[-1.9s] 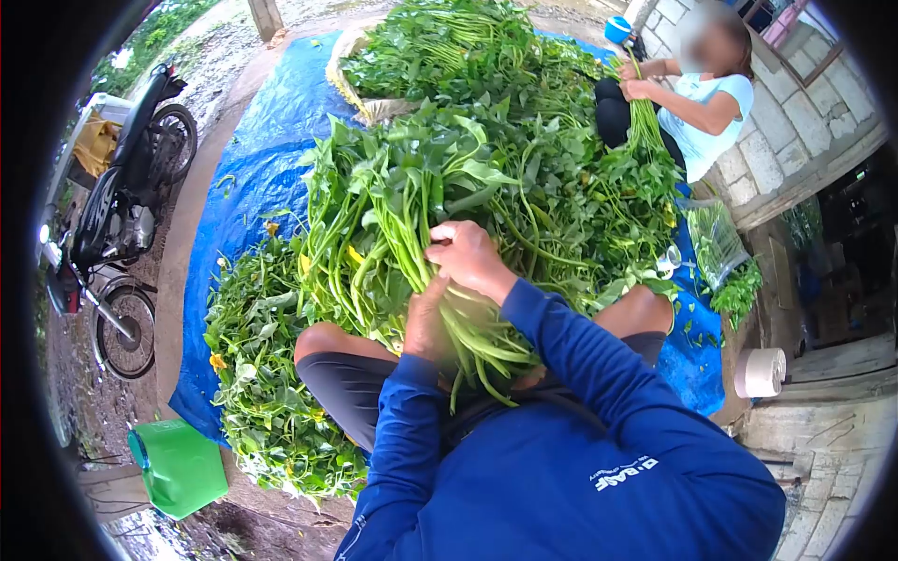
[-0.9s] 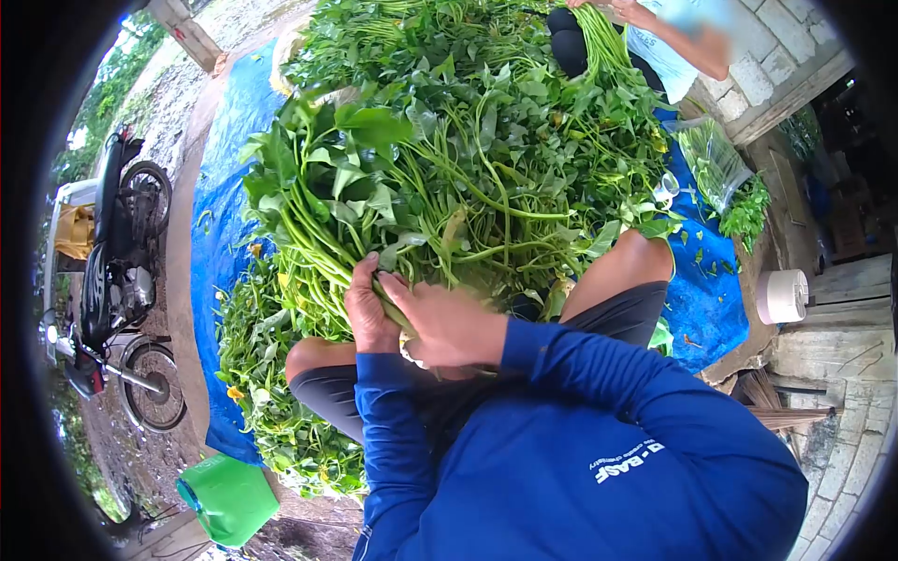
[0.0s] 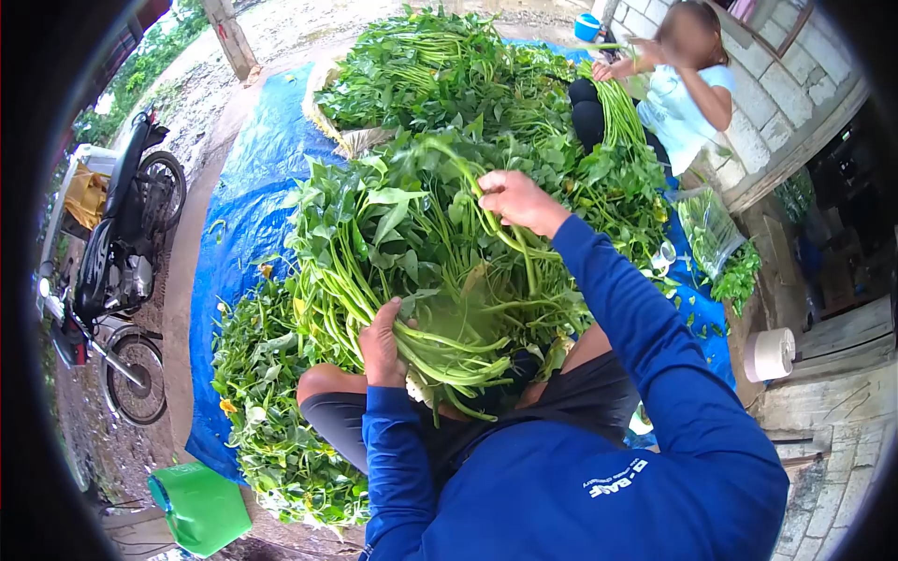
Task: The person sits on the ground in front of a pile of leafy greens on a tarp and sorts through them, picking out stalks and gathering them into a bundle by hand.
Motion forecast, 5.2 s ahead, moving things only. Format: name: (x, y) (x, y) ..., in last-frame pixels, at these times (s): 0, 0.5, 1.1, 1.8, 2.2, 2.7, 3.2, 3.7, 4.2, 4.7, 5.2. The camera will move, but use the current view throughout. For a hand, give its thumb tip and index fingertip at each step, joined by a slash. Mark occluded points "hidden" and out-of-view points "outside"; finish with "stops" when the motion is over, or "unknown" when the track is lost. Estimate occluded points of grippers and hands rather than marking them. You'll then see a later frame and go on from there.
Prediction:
bundle of leafy green stalks: (358, 288) (366, 290) (369, 283) (386, 278) (371, 282) (342, 291) (371, 283) (382, 289) (410, 295) (407, 298) (370, 298)
leafy green stalk: (488, 203) (499, 162) (500, 167) hidden hidden hidden hidden hidden hidden hidden hidden
leafy green stalk: hidden hidden hidden hidden (505, 229) (527, 236) (545, 215) (517, 200) hidden hidden hidden
left hand: (395, 299)/(399, 304) (401, 296)/(404, 302) (406, 289)/(401, 295) (428, 292)/(413, 279) (407, 288)/(410, 292) (373, 302)/(379, 304) (403, 297)/(408, 301) (412, 296)/(414, 299) (431, 304)/(436, 304) (439, 306)/(443, 305) (402, 298)/(407, 300)
right hand: (481, 203)/(474, 193) (490, 131)/(496, 114) (493, 163)/(496, 137) (410, 281)/(406, 262) (441, 369)/(445, 308) (518, 252)/(524, 252) (549, 215)/(545, 214) (536, 231)/(534, 217) (461, 328)/(458, 329) (444, 314)/(448, 319) (500, 324)/(515, 317)

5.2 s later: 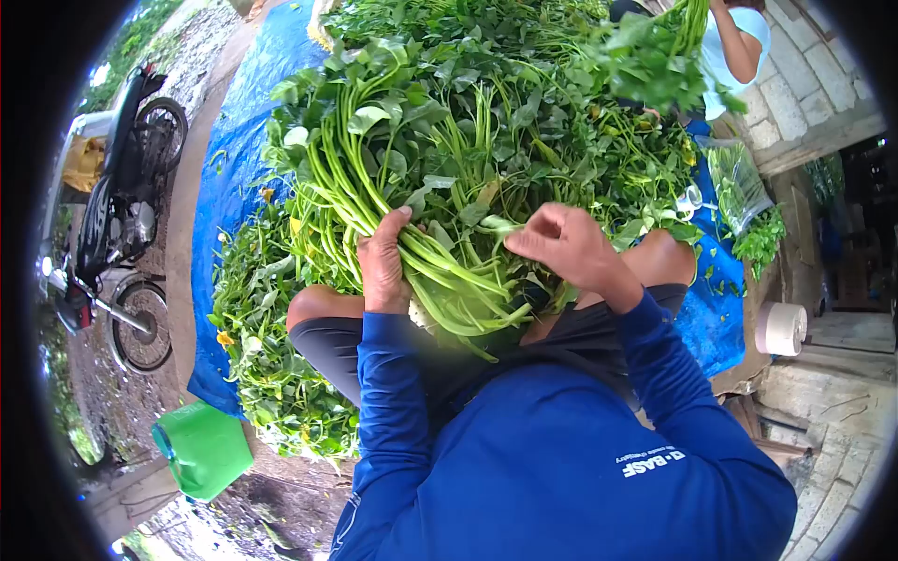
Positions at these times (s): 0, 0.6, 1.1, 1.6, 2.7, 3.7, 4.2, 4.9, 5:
bundle of leafy green stalks: (365, 210) (331, 209) (318, 218) (312, 225) (385, 215) (380, 202) (385, 207) stops
leafy green stalk: hidden hidden (466, 207) (456, 215) (436, 182) (502, 82) (421, 182) (446, 170) (444, 168)
left hand: (401, 210)/(407, 213) (367, 213)/(367, 222) (352, 221)/(356, 228) (343, 224)/(349, 232) (420, 225)/(419, 215) (420, 227)/(412, 220) (421, 223)/(417, 212) stops
right hand: (512, 242)/(530, 237) (422, 294)/(423, 232) (480, 233)/(482, 226) (465, 246)/(467, 233) (422, 217)/(455, 173) (496, 84)/(492, 62) (422, 208)/(427, 170) (452, 176)/(452, 167) (440, 181)/(443, 164)

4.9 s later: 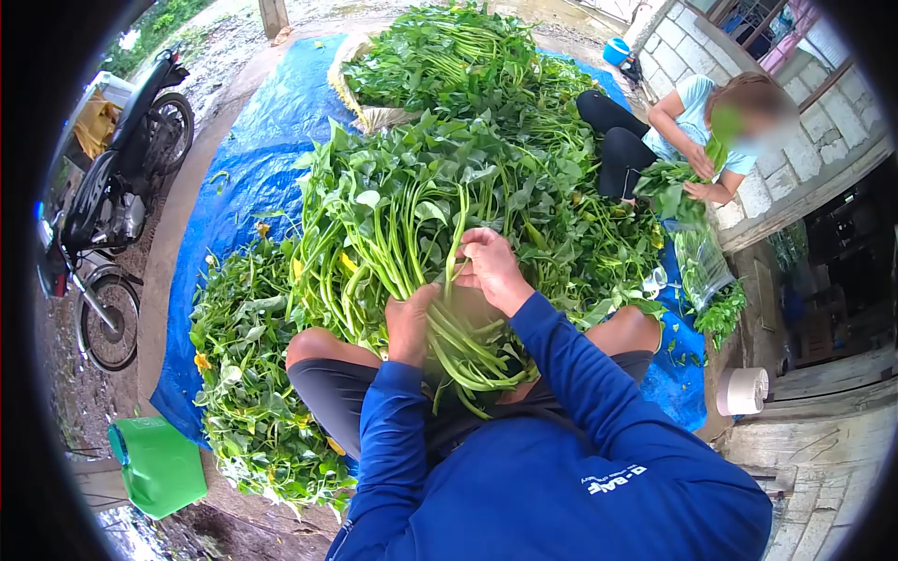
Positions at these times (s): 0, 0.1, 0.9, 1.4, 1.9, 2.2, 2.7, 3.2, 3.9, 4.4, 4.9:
bundle of leafy green stalks: (400, 266) (401, 265) (402, 259) (403, 266) (416, 264) (398, 245) (360, 219) (339, 229) (324, 245) (333, 243) (359, 244)
leafy green stalk: hidden hidden hidden hidden hidden hidden hidden hidden (490, 269) (533, 244) (569, 190)
left hand: (434, 288)/(430, 278) (433, 285)/(428, 280) (428, 288)/(431, 280) (437, 288)/(446, 287) (443, 277)/(443, 287) (425, 269)/(429, 269) (392, 236)/(392, 230) (375, 242)/(377, 240) (347, 252)/(352, 251) (362, 256)/(365, 256) (391, 260)/(392, 255)
right hand: (461, 248)/(461, 240) (452, 251)/(454, 235) (426, 269)/(429, 247) (439, 266)/(448, 248) (449, 341)/(453, 307) (441, 340)/(454, 289) (496, 329)/(488, 314) (493, 341)/(490, 342) (487, 288)/(490, 289) (522, 226)/(507, 226) (581, 203)/(565, 196)

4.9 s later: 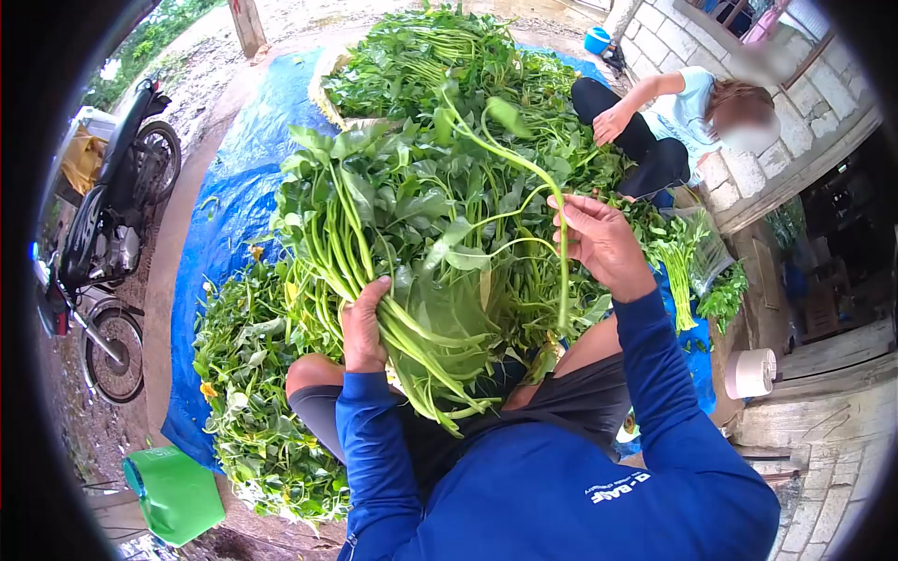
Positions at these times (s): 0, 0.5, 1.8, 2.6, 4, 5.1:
bundle of leafy green stalks: (348, 266) (379, 269) (329, 293) (334, 288) (402, 284) (418, 287)
leafy green stalk: (556, 194) (494, 213) hidden hidden hidden hidden
leafy green stalk: hidden hidden (456, 244) (523, 243) (477, 237) hidden
left hand: (381, 280)/(383, 274) (416, 279)/(417, 277) (364, 297)/(373, 305) (372, 299)/(381, 306) (441, 294)/(445, 302) (454, 303)/(447, 302)
right hand: (569, 207)/(552, 200) (503, 231)/(493, 221) (454, 270)/(465, 274) (543, 259)/(535, 247) (493, 265)/(484, 254) (466, 283)/(476, 291)

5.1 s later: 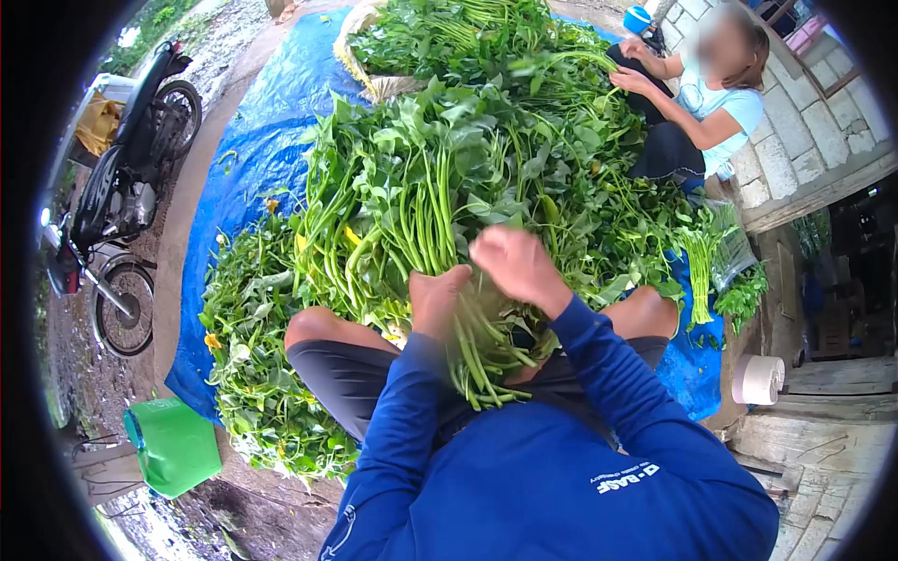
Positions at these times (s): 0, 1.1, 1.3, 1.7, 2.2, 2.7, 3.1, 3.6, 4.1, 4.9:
bundle of leafy green stalks: (428, 245) (301, 189) (287, 183) (289, 186) (330, 196) (320, 227) (346, 224) (389, 219) (413, 237) (404, 241)
leafy green stalk: hidden hidden hidden hidden (489, 221) (495, 203) (539, 198) (554, 167) (445, 241) (517, 151)
left hand: (464, 266)/(457, 263) (318, 197)/(324, 196) (291, 192)/(304, 183) (284, 212)/(306, 196) (349, 223)/(350, 226) (354, 246)/(356, 255) (382, 240)/(384, 244) (432, 242)/(427, 238) (443, 251)/(450, 254) (443, 251)/(445, 252)
right hand: (476, 245)/(487, 254) (528, 267)/(524, 258) (526, 269)/(521, 266) (521, 262)/(515, 258) (491, 253)/(498, 247) (514, 239)/(514, 246) (565, 242)/(547, 234) (601, 240)/(575, 226) (503, 304)/(494, 285) (560, 223)/(557, 204)

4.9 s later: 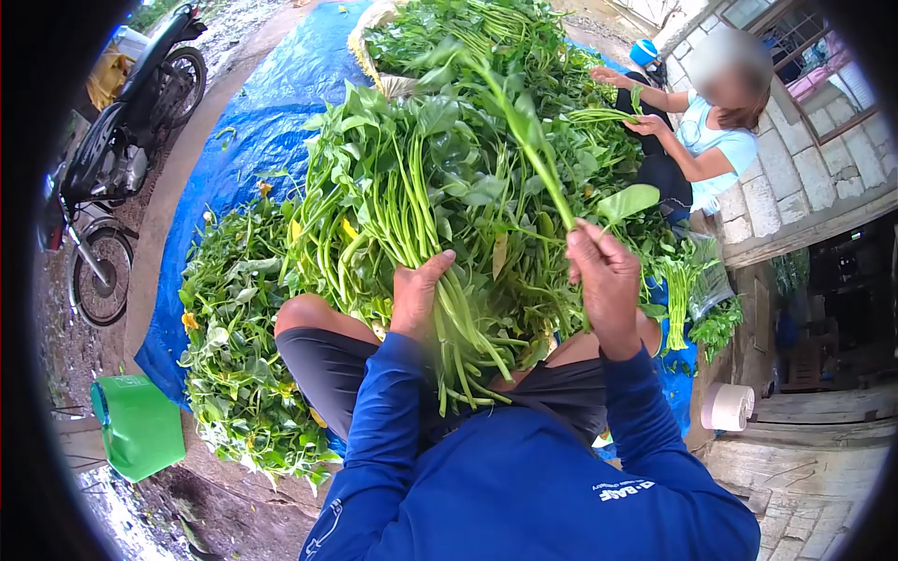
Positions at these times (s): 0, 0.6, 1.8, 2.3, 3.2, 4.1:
bundle of leafy green stalks: (411, 238) (421, 238) (377, 213) (400, 223) (433, 235) (441, 212)
leafy green stalk: (540, 165) (452, 251) hidden hidden hidden hidden
leafy green stalk: hidden hidden (503, 216) (578, 191) hidden hidden
left hand: (449, 254)/(449, 255) (449, 255)/(451, 256) (401, 225)/(407, 234) (432, 241)/(429, 242) (456, 258)/(466, 252) (479, 253)/(471, 251)
right hand: (573, 238)/(570, 220) (482, 306)/(476, 313) (504, 234)/(506, 237) (584, 199)/(577, 197) (469, 256)/(471, 250) (465, 151)/(458, 156)

